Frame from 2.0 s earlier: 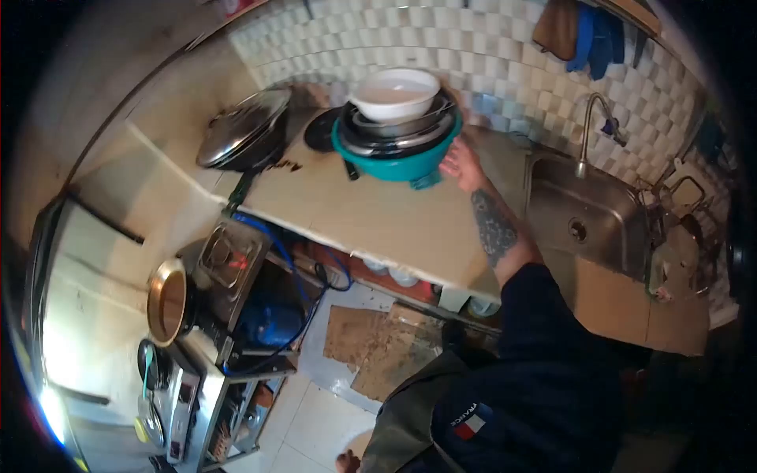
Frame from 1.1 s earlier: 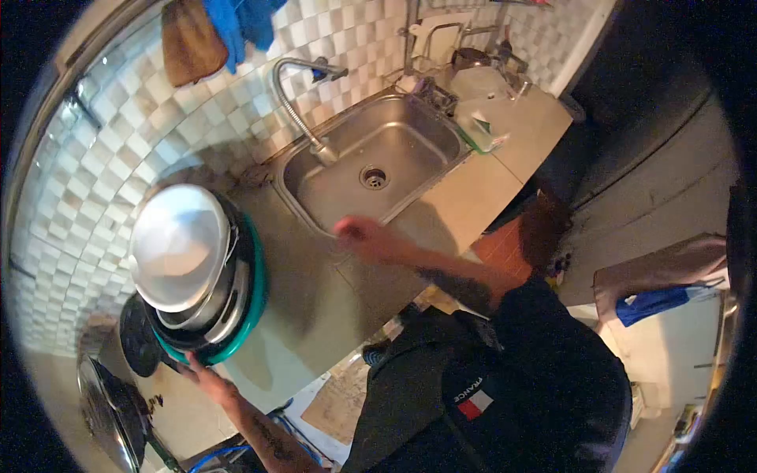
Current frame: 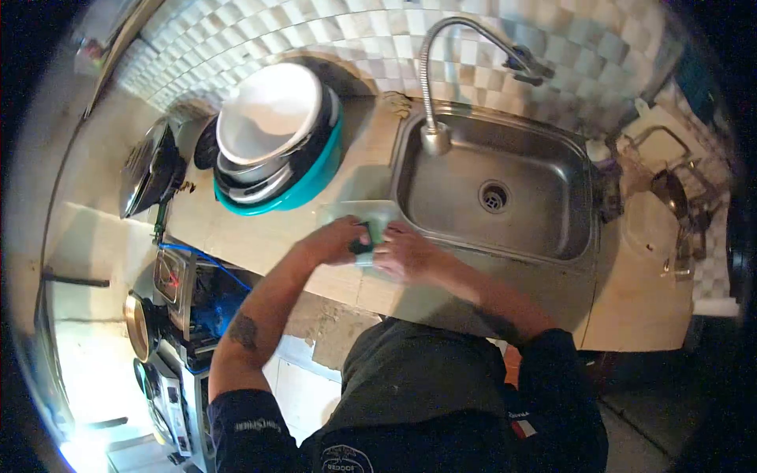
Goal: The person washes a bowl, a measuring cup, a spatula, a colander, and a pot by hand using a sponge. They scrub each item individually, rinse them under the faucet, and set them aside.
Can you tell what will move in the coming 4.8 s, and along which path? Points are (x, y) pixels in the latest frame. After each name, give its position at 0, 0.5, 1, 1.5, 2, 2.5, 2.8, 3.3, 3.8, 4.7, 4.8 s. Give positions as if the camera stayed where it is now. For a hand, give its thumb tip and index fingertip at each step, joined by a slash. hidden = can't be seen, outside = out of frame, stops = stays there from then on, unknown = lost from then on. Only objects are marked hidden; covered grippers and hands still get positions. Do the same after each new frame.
white plastic bowl: (270, 114) (254, 117) (280, 43) (437, 216) (502, 222) (523, 217) (516, 204) (487, 193) (513, 160) (510, 196) (532, 186)
yellow and green sponge: (364, 239) (287, 216) (197, 244) (303, 224) (496, 198) (560, 190) (541, 169) (472, 138) (563, 221) (504, 143) (497, 175)
clear plastic soap container: (367, 231) (308, 228) stops
left hand: (357, 257)/(365, 243) (324, 234)/(321, 219) (277, 229)/(273, 203) (426, 179)/(430, 152) (493, 188)/(505, 158) (423, 100)/(432, 101) (371, 71)/(366, 64) (467, 134)/(477, 130) (525, 196)/(519, 171) (490, 149)/(495, 134) (479, 157)/(491, 152)
right hand: (385, 269)/(385, 263) (237, 161)/(244, 153) (260, 46)/(269, 32) (452, 211)/(452, 215) (519, 211)/(522, 216) (566, 232)/(555, 236) (548, 218)/(539, 222) (535, 197)/(523, 206) (532, 175)/(530, 168) (564, 200)/(544, 196) (571, 200)/(559, 191)

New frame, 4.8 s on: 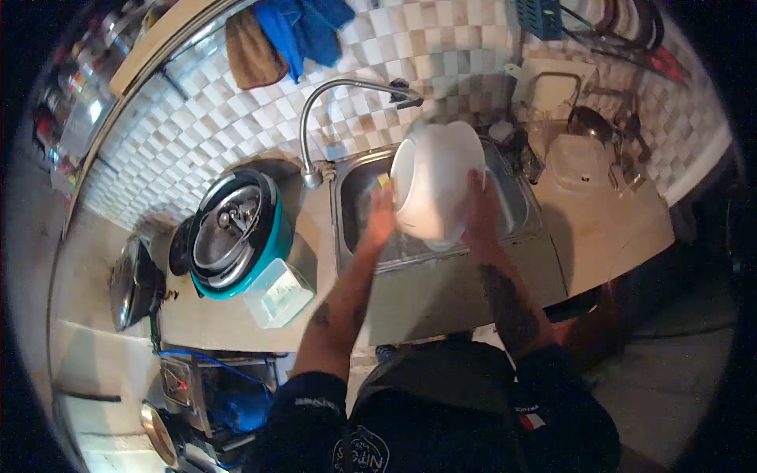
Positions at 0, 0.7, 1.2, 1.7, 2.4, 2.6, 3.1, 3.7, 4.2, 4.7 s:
white plastic bowl: (438, 183) (415, 210) (401, 225) (394, 223) (420, 211) (419, 214) (422, 209) (450, 196) (444, 190) (431, 198)
yellow and green sponge: (383, 183) (317, 257) (284, 295) (375, 229) (464, 223) (421, 189) (403, 162) (426, 233) (435, 238) (454, 240)
left hand: (385, 182)/(396, 174) (367, 228)/(353, 214) (283, 306)/(279, 293) (376, 256)/(366, 233) (446, 221)/(452, 206) (423, 191)/(427, 176) (391, 176)/(401, 169) (427, 252)/(432, 230) (424, 255)/(438, 233) (435, 259)/(438, 232)
right hand: (464, 175)/(457, 175) (460, 223)/(455, 215) (445, 257)/(447, 238) (436, 240)/(443, 218) (467, 229)/(468, 213) (465, 225)/(466, 205) (458, 229)/(465, 194) (482, 206)/(488, 181) (472, 195)/(478, 175) (480, 208)/(479, 176)

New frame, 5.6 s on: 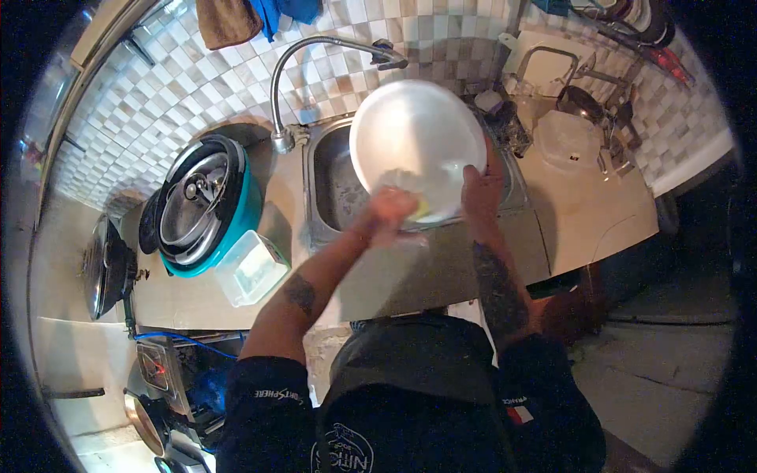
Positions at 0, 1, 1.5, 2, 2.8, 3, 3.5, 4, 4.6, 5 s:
white plastic bowl: (418, 151) (433, 168) (430, 167) (415, 152) (450, 164) stops
set of metal measuring cups and spoons: (201, 189) (201, 189) (201, 189) (201, 189) (198, 188) (195, 194) (193, 194) (253, 148) (361, 181) (350, 213)
yellow and green sponge: (418, 207) (395, 157) (386, 121) (348, 184) (265, 266) (269, 268) (229, 268) (168, 162) (331, 155) (310, 200)
left hand: (412, 216)/(417, 198) (393, 173)/(403, 159) (394, 136)/(396, 129) (360, 189)/(351, 188) (276, 273)/(267, 261) (274, 275)/(273, 261) (228, 279)/(216, 264) (193, 167)/(172, 147) (356, 157)/(352, 160) (327, 197)/(333, 195)
right hand: (465, 172)/(472, 134) (485, 181)/(485, 146) (489, 173)/(485, 133) (451, 150)/(458, 131) (209, 207)/(217, 197) (205, 196)/(213, 187) (206, 197)/(207, 187) (255, 147)/(249, 138) (377, 192)/(384, 183) (371, 219)/(377, 206)

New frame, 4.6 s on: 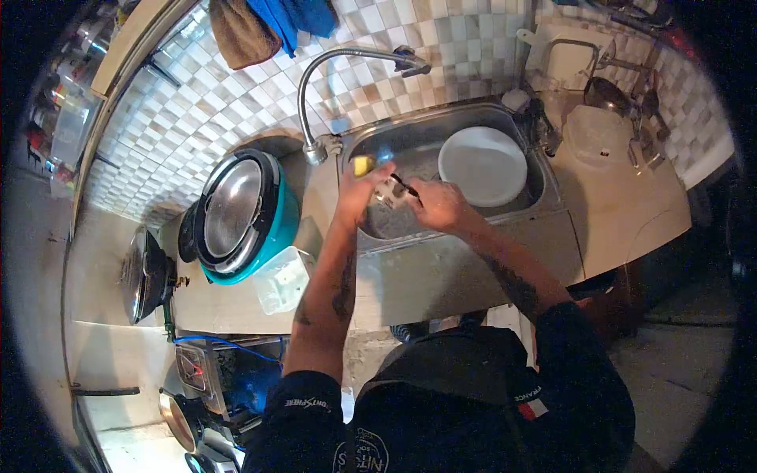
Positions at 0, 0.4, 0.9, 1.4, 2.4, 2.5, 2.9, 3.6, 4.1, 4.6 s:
set of metal measuring cups and spoons: (393, 189) (383, 221) (400, 218) (400, 192) (393, 200) (389, 198) (397, 207) (415, 155) (404, 188) (398, 203)
yellow and green sponge: (362, 166) (345, 210) (357, 204) (354, 196) (348, 178) (334, 182) (391, 187) (350, 192) (383, 177) hidden
left hand: (387, 167)/(383, 169) (361, 206)/(367, 204) (368, 211)/(356, 190) (388, 206)/(388, 190) (352, 173)/(348, 175) (326, 176)/(330, 178) (341, 194)/(372, 176) (338, 177)/(335, 182) (395, 178)/(382, 170) (379, 212)/(377, 190)
right hand: (409, 200)/(415, 190) (404, 227)/(410, 213) (410, 212)/(406, 216) (409, 203)/(412, 209) (408, 193)/(400, 198) (406, 195)/(397, 194) (400, 202)/(397, 192) (430, 169)/(438, 164) (412, 205)/(421, 196) (416, 215)/(421, 206)

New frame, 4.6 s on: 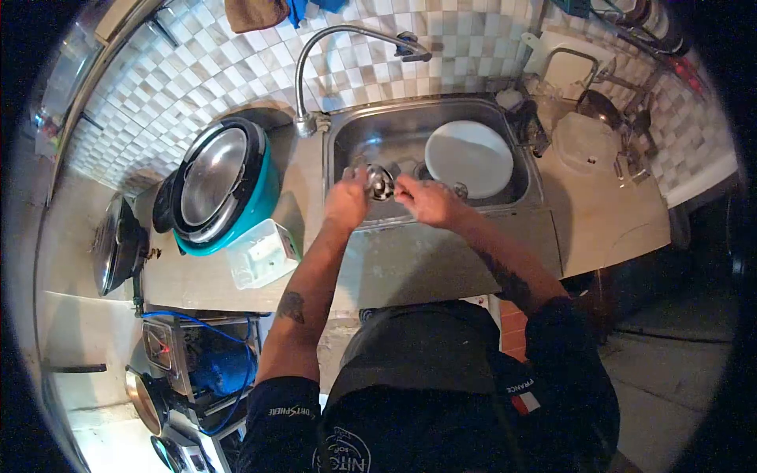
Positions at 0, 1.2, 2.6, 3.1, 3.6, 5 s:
two-handled metal colander: (214, 176) (200, 182) (411, 157) (431, 125) (406, 143) (394, 154)
set of metal measuring cups and spoons: (383, 183) hidden hidden (461, 157) stops
yellow and green sponge: hidden (273, 250) hidden (395, 168) (397, 167) (339, 163)
left hand: (363, 191)/(364, 167) (272, 253)/(270, 240) (364, 117)/(372, 103) (405, 171)/(389, 151) (412, 175)/(403, 149) (366, 165)/(351, 158)
right hand: (401, 196)/(407, 187) (216, 213)/(223, 203) (463, 152)/(462, 148) (451, 140)/(451, 126) (444, 148)/(440, 134) (382, 208)/(381, 195)

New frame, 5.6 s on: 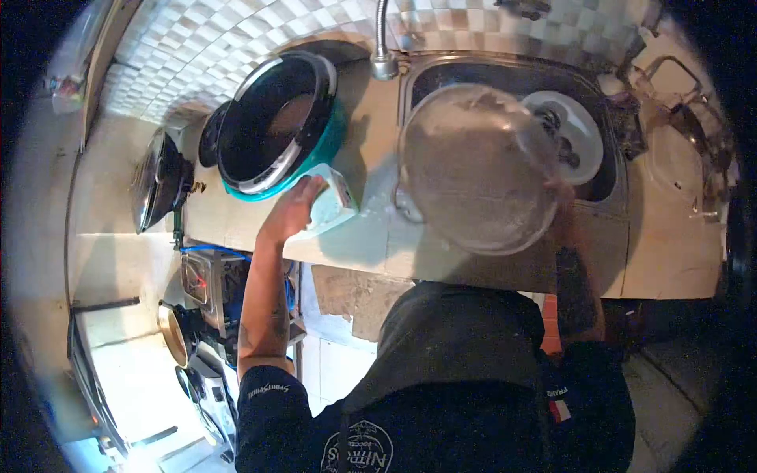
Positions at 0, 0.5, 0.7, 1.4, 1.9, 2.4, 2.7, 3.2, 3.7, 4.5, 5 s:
two-handled metal colander: (479, 168) (497, 144) (492, 143) (509, 151) (502, 135) (506, 133) (494, 132) (526, 120) (517, 106) (526, 120) (517, 124)
yellow and green sponge: (363, 169) (329, 199) (353, 166) (516, 122) (506, 84) (516, 92) (531, 84) (560, 179) (530, 179) (480, 125) (544, 179)
left hand: (317, 190)/(318, 175) (326, 203)/(330, 188) (349, 170)/(345, 155) (510, 145)/(505, 111) (506, 127)/(509, 116) (515, 124)/(520, 114) (530, 108)/(526, 85) (540, 217)/(547, 183) (523, 194)/(527, 170) (483, 137)/(495, 119) (528, 186)/(525, 171)
right hand: (549, 191)/(549, 184) (542, 206)/(546, 193) (525, 198)/(532, 187) (539, 206)/(555, 193) (559, 178)/(572, 151) (567, 175)/(579, 143) (561, 165)/(561, 149) (590, 152)/(594, 125) (563, 153)/(577, 134) (586, 153)/(591, 108) (590, 148)/(588, 101)

